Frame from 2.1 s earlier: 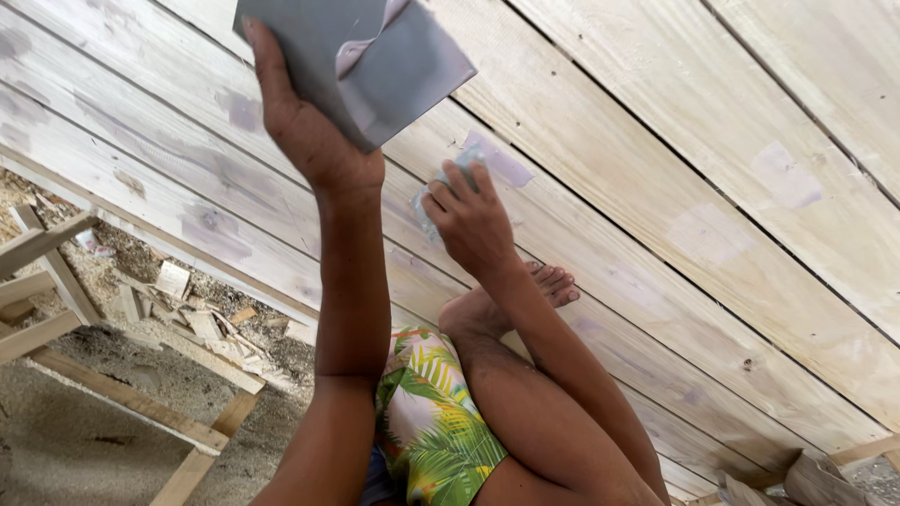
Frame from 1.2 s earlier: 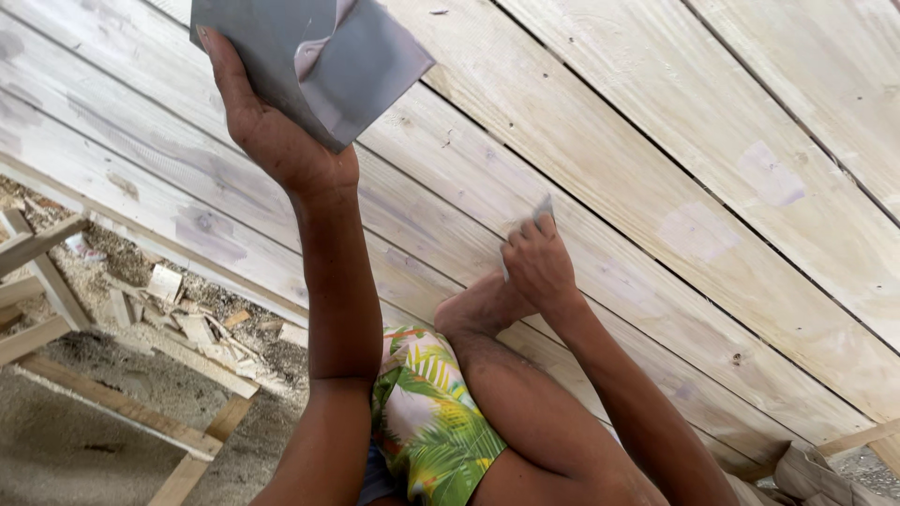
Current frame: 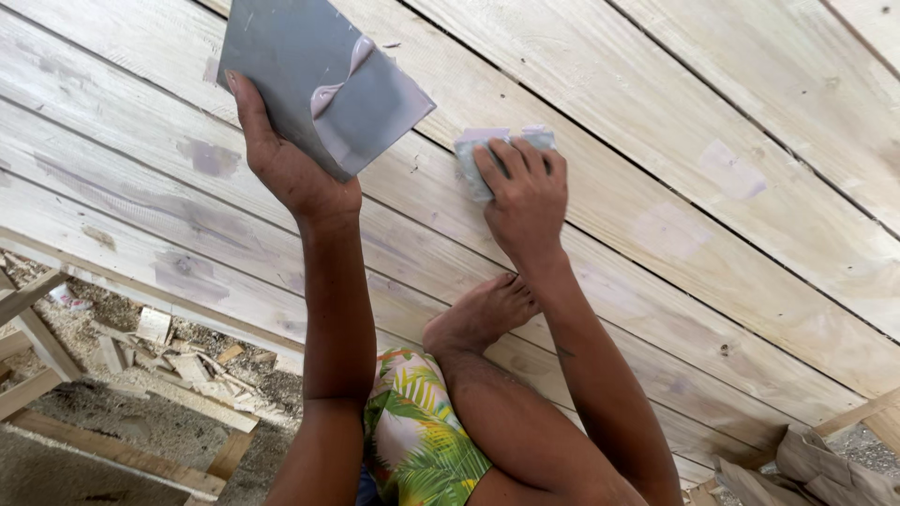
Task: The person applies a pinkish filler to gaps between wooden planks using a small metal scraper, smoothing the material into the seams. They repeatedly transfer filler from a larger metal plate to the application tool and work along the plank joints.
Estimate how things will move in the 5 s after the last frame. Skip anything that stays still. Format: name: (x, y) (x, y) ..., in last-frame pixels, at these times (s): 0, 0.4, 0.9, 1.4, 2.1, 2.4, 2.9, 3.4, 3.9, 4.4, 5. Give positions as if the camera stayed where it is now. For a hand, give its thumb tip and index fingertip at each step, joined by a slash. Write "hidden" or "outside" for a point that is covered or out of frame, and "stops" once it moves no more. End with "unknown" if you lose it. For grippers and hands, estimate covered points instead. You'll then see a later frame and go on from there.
large metal plate with pink filler: (321, 82) (313, 71) (411, 87) (501, 119) (513, 155) (513, 159) (451, 108) (395, 78) (376, 73) (363, 68) (341, 67)
small metal scraper: (502, 159) (498, 152) (613, 198) (634, 235) (611, 235) (649, 204) (660, 198) (584, 185) (550, 159) (522, 125) (521, 140)
left hand: (231, 95)/(259, 43) (219, 91)/(248, 38) (346, 94)/(375, 63) (429, 126)/(463, 91) (443, 161)/(488, 131) (442, 151)/(490, 137) (381, 91)/(432, 90) (317, 75)/(356, 40) (296, 69)/(334, 28) (277, 64)/(317, 23) (259, 73)/(290, 27)
right hand: (503, 186)/(484, 153) (486, 162)/(478, 158) (600, 204)/(603, 184) (627, 230)/(640, 230) (601, 235)/(602, 239) (631, 208)/(643, 187) (645, 209)/(669, 181) (595, 204)/(597, 176) (563, 194)/(558, 152) (540, 159)/(530, 114) (516, 151)/(501, 109)

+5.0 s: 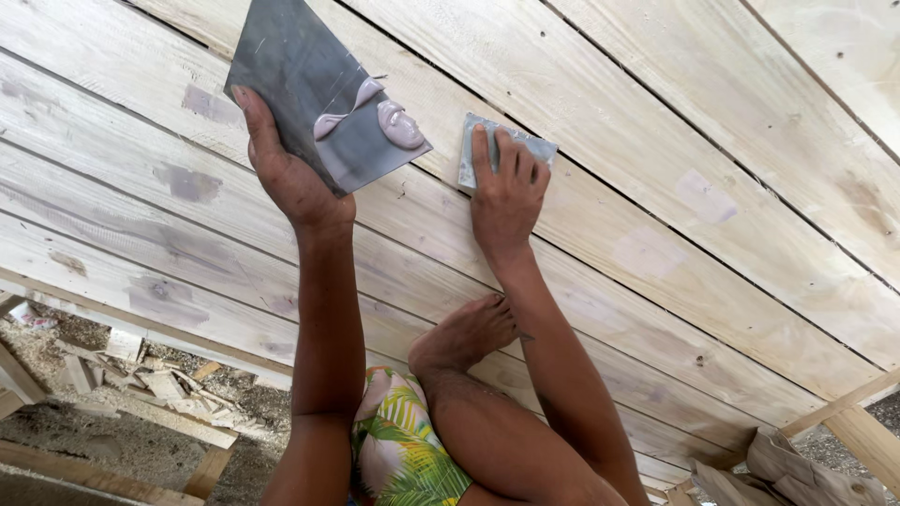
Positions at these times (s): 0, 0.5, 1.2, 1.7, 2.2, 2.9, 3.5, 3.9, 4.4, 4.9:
large metal plate with pink filler: (321, 93) (320, 90) (221, 96) (155, 115) (243, 46) (687, 165) (425, 75) (254, 265) (243, 404) (297, 311)
small metal scraper: (503, 157) (508, 147) (591, 202) (382, 106) (500, 185) (797, 336) (676, 256) (478, 128) (480, 166) (491, 144)
left hand: (236, 104)/(267, 51) (230, 105)/(261, 51) (151, 151)/(158, 97) (86, 165)/(91, 112) (169, 85)/(162, 31) (670, 106)/(671, 120) (287, 59)/(351, 10) (184, 336)/(199, 265) (206, 459)/(213, 393) (243, 362)/(258, 309)
right hand: (499, 167)/(483, 128) (499, 163)/(485, 119) (584, 220)/(601, 184) (414, 111)/(391, 90) (537, 212)/(509, 181) (752, 333)/(765, 322) (723, 273)/(655, 242) (510, 136)/(478, 117) (512, 173)/(484, 148) (503, 169)/(487, 136)

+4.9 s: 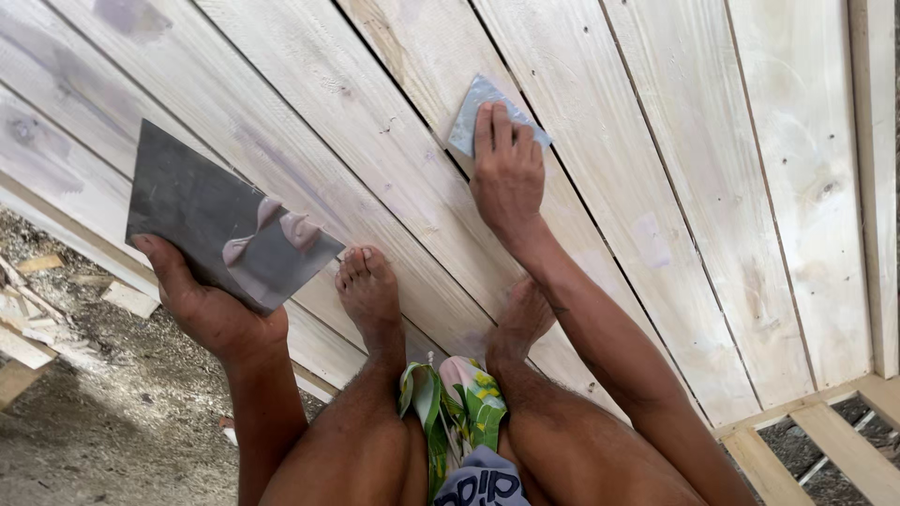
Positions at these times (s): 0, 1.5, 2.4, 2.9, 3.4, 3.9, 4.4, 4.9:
large metal plate with pink filler: (225, 218) (238, 207) (255, 212) (265, 223) (310, 213) (368, 175) (289, 136) (30, 91)
small metal scraper: (492, 124) (557, 125) (578, 43) (576, 45) (634, 245) (662, 267) (658, 262) (702, 223)
left hand: (138, 253)/(172, 200) (159, 241)/(192, 193) (175, 234)/(201, 191) (182, 238)/(209, 196) (252, 208)/(260, 171) (310, 183)/(326, 126) (191, 147)/(225, 98) outside
right hand: (493, 154)/(492, 113) (562, 156)/(543, 114) (595, 80)/(589, 28) (604, 69)/(587, 27) (643, 256)/(646, 233) (674, 284)/(678, 254) (670, 286)/(676, 254) (702, 252)/(700, 227)

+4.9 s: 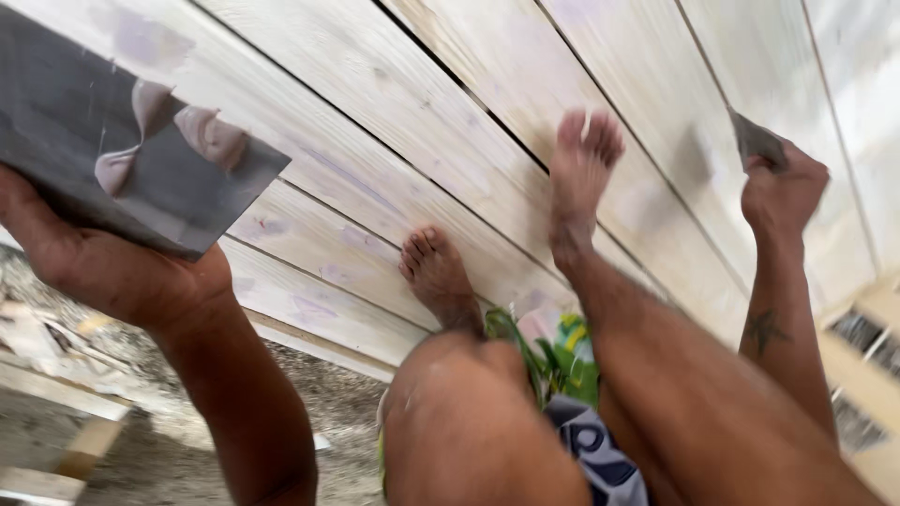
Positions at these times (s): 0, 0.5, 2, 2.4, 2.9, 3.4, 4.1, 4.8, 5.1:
large metal plate with pink filler: (120, 141) (223, 121) (187, 242) (205, 240) (205, 227) (221, 192) (265, 188) (215, 245) (188, 287)
small metal scraper: (757, 141) (385, 94) outside outside outside outside (387, 157) outside outside
left hand: (12, 197)/(28, 104) (144, 166)/(235, 193) (107, 307)/(153, 250) (128, 302)/(174, 248) (130, 286)/(169, 233) (166, 261)/(201, 203) (212, 251)/(265, 225) (145, 297)/(186, 252) (133, 372)/(169, 312)
right hand: (762, 170)/(755, 145) (377, 144)/(353, 110) outside outside outside outside (401, 173)/(369, 168) outside unknown

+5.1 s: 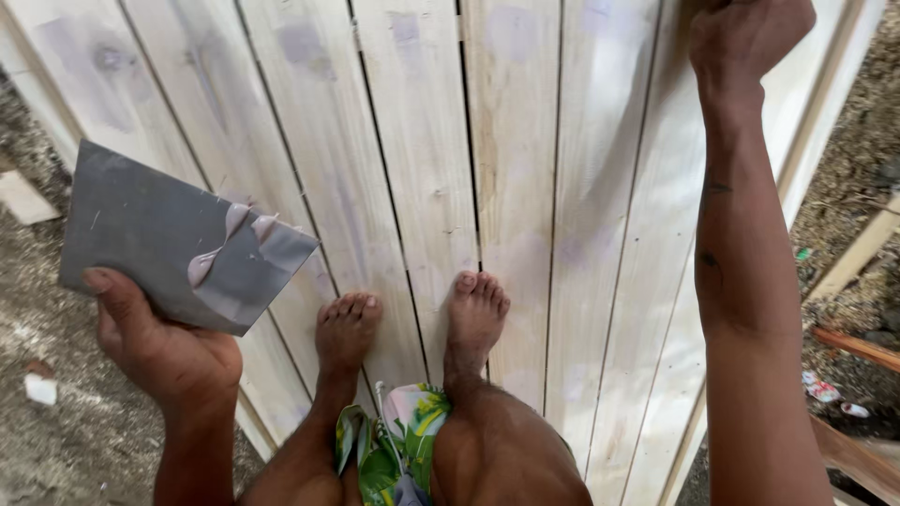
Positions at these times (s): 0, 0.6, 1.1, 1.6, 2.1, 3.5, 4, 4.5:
large metal plate with pink filler: (180, 239) (137, 364) (103, 230) outside outside outside outside outside
small metal scraper: (678, 64) (674, 103) (737, 151) (683, 84) (746, 64) outside outside outside
left hand: (89, 293)/(130, 238) (24, 498)/(106, 381) outside/(56, 225) outside outside outside (360, 126)/(370, 111) outside

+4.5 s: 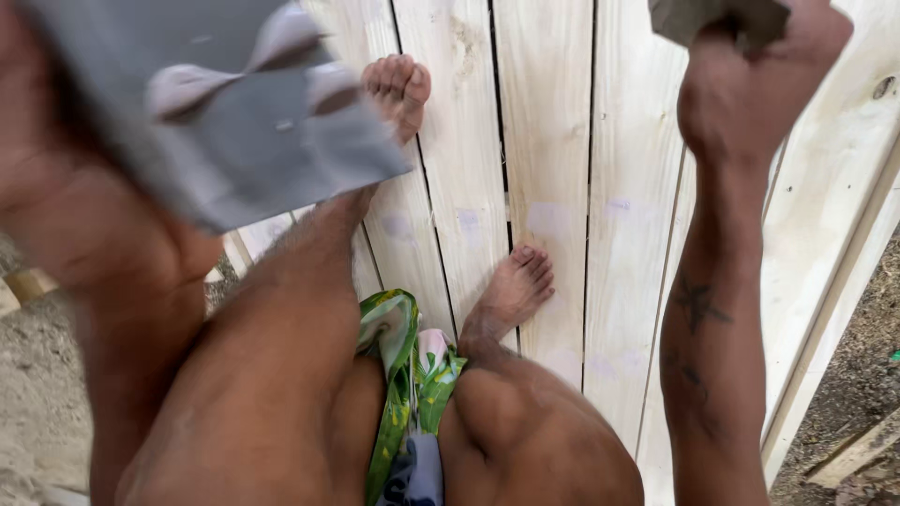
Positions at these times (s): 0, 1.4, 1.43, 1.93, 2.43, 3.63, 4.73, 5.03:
large metal plate with pink filler: (211, 91) outside outside outside outside outside outside outside
small metal scraper: (714, 17) outside outside outside hidden outside outside outside
left hand: (276, 34)/(306, 47) outside outside outside outside outside outside outside
right hand: (734, 11)/outside outside outside outside unknown

